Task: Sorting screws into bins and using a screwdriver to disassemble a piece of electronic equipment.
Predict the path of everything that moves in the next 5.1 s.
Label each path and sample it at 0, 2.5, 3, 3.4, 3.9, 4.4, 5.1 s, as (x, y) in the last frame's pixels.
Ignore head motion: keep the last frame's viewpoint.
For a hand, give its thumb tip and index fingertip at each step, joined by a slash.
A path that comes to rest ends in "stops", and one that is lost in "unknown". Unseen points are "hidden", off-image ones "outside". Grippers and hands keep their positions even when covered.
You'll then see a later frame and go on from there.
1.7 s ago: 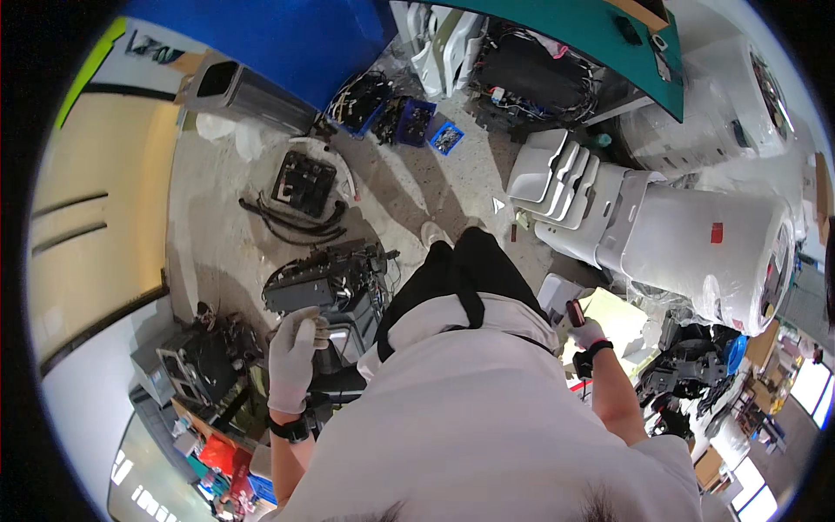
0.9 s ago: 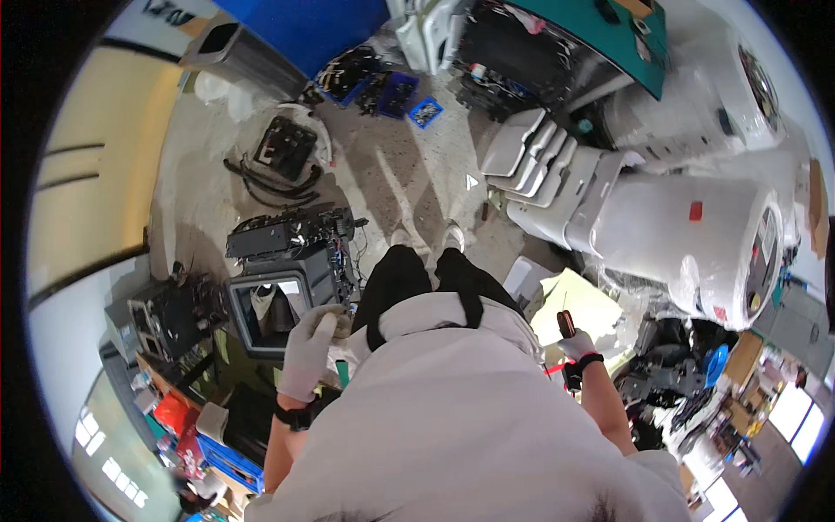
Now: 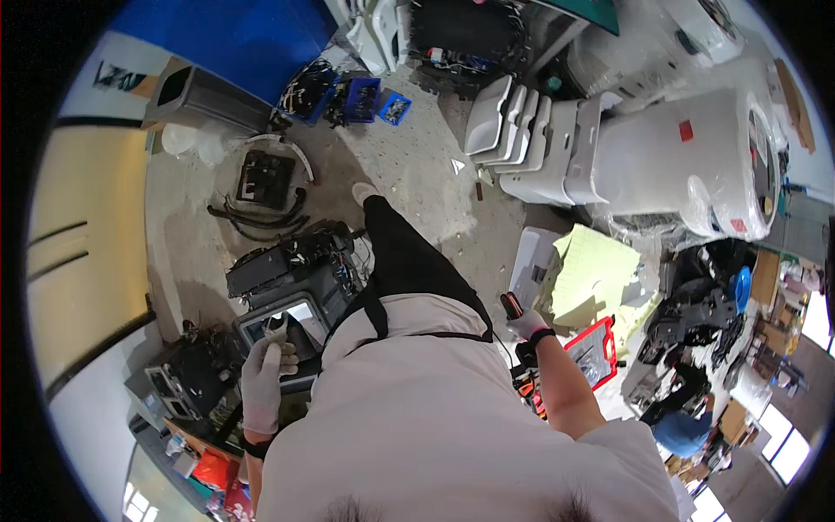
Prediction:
red and black folding hex key set: (511, 307) (340, 209) (346, 392) (370, 431) (366, 434) (392, 459) hidden
dark gray machine with open tank and cables: (295, 298) (295, 298) (295, 298) (295, 298) (295, 298) (309, 303) (307, 322)
left hand: (272, 346)/(283, 338) (322, 364)/(329, 348) (329, 387)/(333, 371) (352, 425)/(357, 423) (354, 429)/(358, 429) (380, 456)/(384, 455) (392, 449)/(403, 449)
right hand: (508, 326)/(515, 326) (357, 240)/(341, 202) (350, 348)/(328, 338) (360, 296)/(344, 283) (375, 349)/(373, 335) (343, 333)/(331, 327) (343, 329)/(338, 324)

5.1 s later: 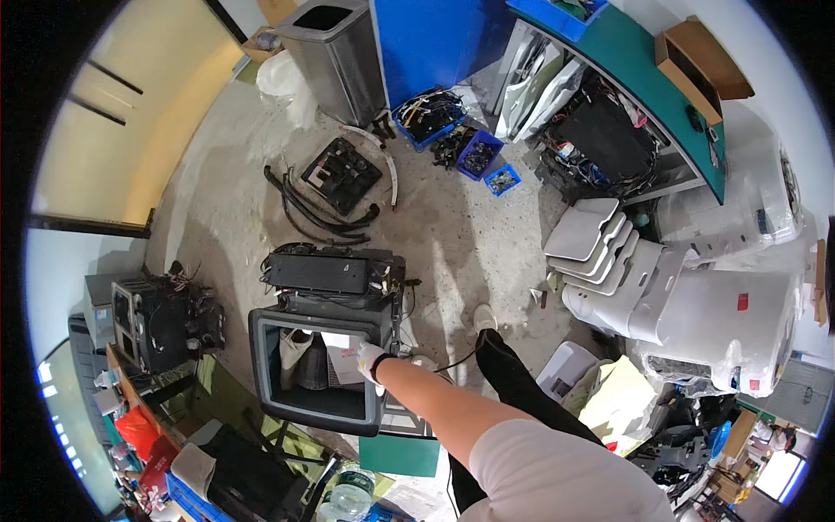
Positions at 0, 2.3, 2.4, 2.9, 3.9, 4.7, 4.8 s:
red and black folding hex key set: hidden hidden hidden outside (394, 500) (283, 473) (295, 475)
dark gray machine with open tank and cables: (329, 339) (385, 313) (384, 314) (387, 316) (455, 282) (487, 248) (491, 245)
left hand: (391, 516)/(406, 520) (386, 510)/(395, 514) (388, 510)/(396, 514) (417, 514)/(424, 515) (383, 485)/(389, 488) (275, 453)/(279, 459) (288, 456)/(294, 463)
right hand: (378, 371)/(373, 362) (451, 374)/(439, 357) (451, 373)/(441, 358) (457, 376)/(445, 356) (539, 327)/(522, 308) (543, 303)/(546, 299) (545, 302)/(548, 297)

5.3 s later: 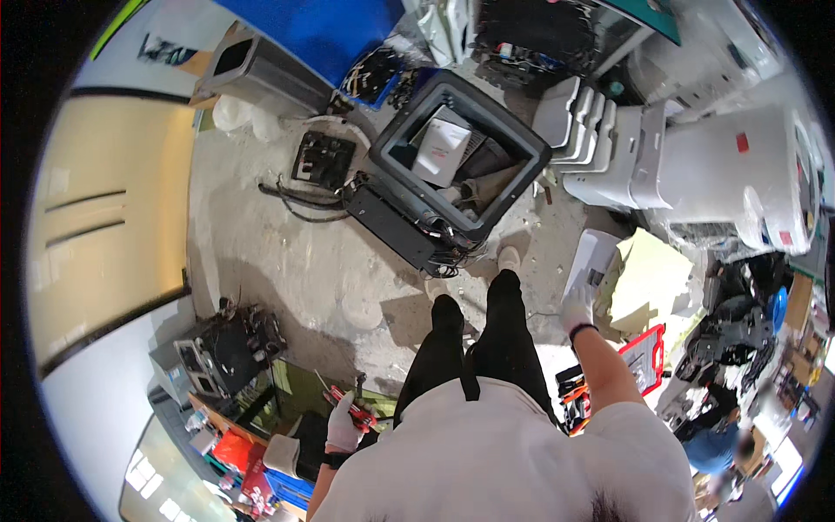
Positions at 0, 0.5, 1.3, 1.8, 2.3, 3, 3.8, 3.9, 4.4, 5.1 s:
red and black folding hex key set: (354, 410) (320, 368) (319, 365) (310, 373) (241, 305) (285, 318) (307, 284) (304, 283) (310, 280) (299, 267)
green-topped metal stool: (456, 382) (456, 382) (456, 382) (456, 382) (456, 382) (456, 382) (456, 382) (458, 380) (448, 391) (344, 321)
left hand: (347, 395)/(354, 401) (320, 352)/(323, 357) (329, 363)/(328, 370) (321, 378)/(316, 378) (254, 304)/(250, 308) (295, 303)/(296, 311) (314, 287)/(312, 292) (312, 287)/(309, 292) (316, 281)/(314, 286) (306, 269)/(304, 273)
right hand: (564, 309)/(567, 294) (546, 379)/(544, 381) (541, 373)/(543, 369) (535, 380)/(534, 379) (418, 407)/(428, 406) (423, 413)/(422, 414) (408, 386)/(419, 377) (432, 369)/(438, 361) (422, 373)/(424, 375) (399, 348)/(400, 350)

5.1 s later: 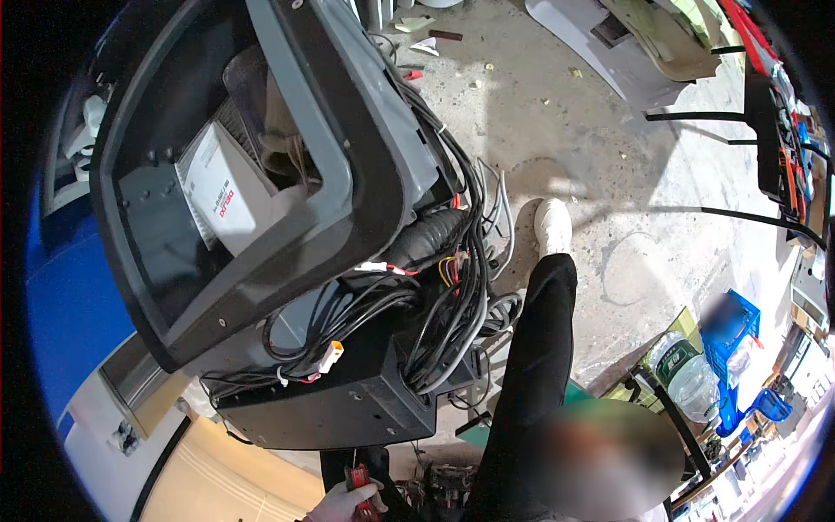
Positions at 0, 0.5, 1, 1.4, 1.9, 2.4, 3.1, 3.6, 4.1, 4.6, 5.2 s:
red and black folding hex key set: (361, 493) (363, 496) (405, 467) (440, 442) (423, 487) outside (280, 377) (276, 372) (278, 385) (270, 373) (266, 372)
dark gray machine with open tank and cables: (300, 235) (300, 235) (300, 235) (300, 235) (300, 235) (300, 235) (300, 235) (305, 247) (303, 262) (286, 257) (276, 258)
green-topped metal stool: (485, 424) (494, 426) (542, 407) (510, 339) hidden hidden (495, 379) stops
left hand: (369, 488)/(376, 488) (373, 488)/(383, 492) (416, 450)/(421, 451) (446, 435)/(453, 430) (420, 484)/(426, 476) outside/(477, 521) (255, 373)/(260, 368) (256, 373)/(259, 367) (259, 383)/(264, 374) (246, 374)/(251, 358) (243, 375)/(248, 359)
right hand: (565, 373)/(567, 371) (588, 414)/(590, 413) (624, 432)/(626, 432) (642, 362)/(644, 360) (638, 311)/(638, 305) (562, 509)/(555, 500) (504, 295)/(508, 243) (481, 265)/(479, 243) (491, 242)/(491, 229) (478, 261)/(485, 231) (468, 259)/(465, 227)

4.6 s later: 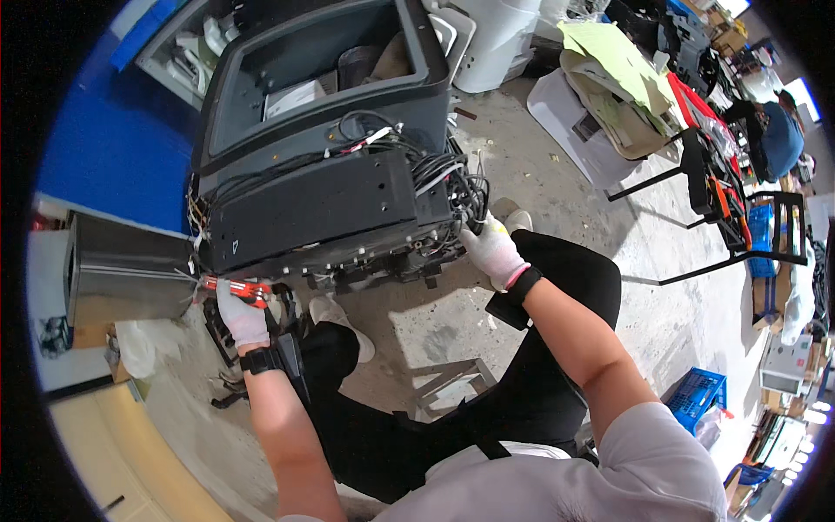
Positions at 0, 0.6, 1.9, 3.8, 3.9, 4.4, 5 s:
red and black folding hex key set: (240, 290) (234, 294) (400, 362) (430, 324) stops
dark gray machine with open tank and cables: (333, 163) (333, 152) (331, 191) stops
left hand: (220, 276)/(232, 266) (214, 282)/(226, 273) (420, 362)/(422, 368) (447, 320)/(444, 325) (444, 319)/(441, 325) (436, 311)/(437, 317) (441, 313)/(439, 319)
right hand: (459, 227)/(467, 213) (452, 219)/(454, 199) (389, 322)/(385, 331) (492, 244)/(499, 234) (479, 254)/(484, 245) (444, 244)/(447, 246) (443, 240)/(448, 262)

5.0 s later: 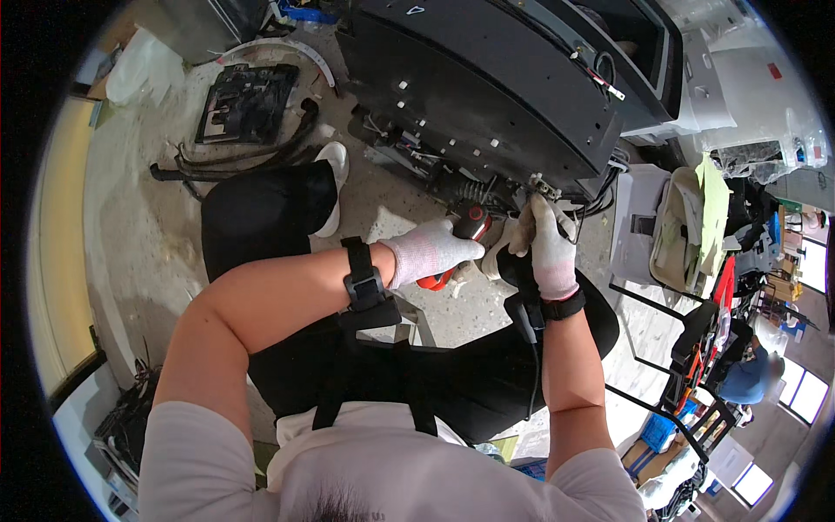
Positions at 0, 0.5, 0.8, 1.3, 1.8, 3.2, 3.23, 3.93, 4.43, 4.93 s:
red and black folding hex key set: (458, 245) (505, 185) (500, 176) (487, 178) (470, 171) (478, 264) (476, 264) (478, 263) stops
left hand: (483, 252)/(468, 255) (517, 201)/(500, 176) (520, 193)/(504, 165) (507, 190)/(493, 166) (492, 189)/(481, 175) (504, 252)/(501, 250) (506, 254)/(501, 253) (493, 271)/(487, 264) (504, 258)/(498, 249) (504, 255)/(502, 258)
right hand: (539, 199)/(524, 219) (528, 206)/(514, 217) (521, 202)/(505, 222) (502, 210)/(488, 227) (555, 224)/(550, 238) (622, 418)/(623, 384) (649, 453)/(650, 444) (500, 222)/(488, 230) (511, 209)/(494, 226) (512, 212)/(489, 216)

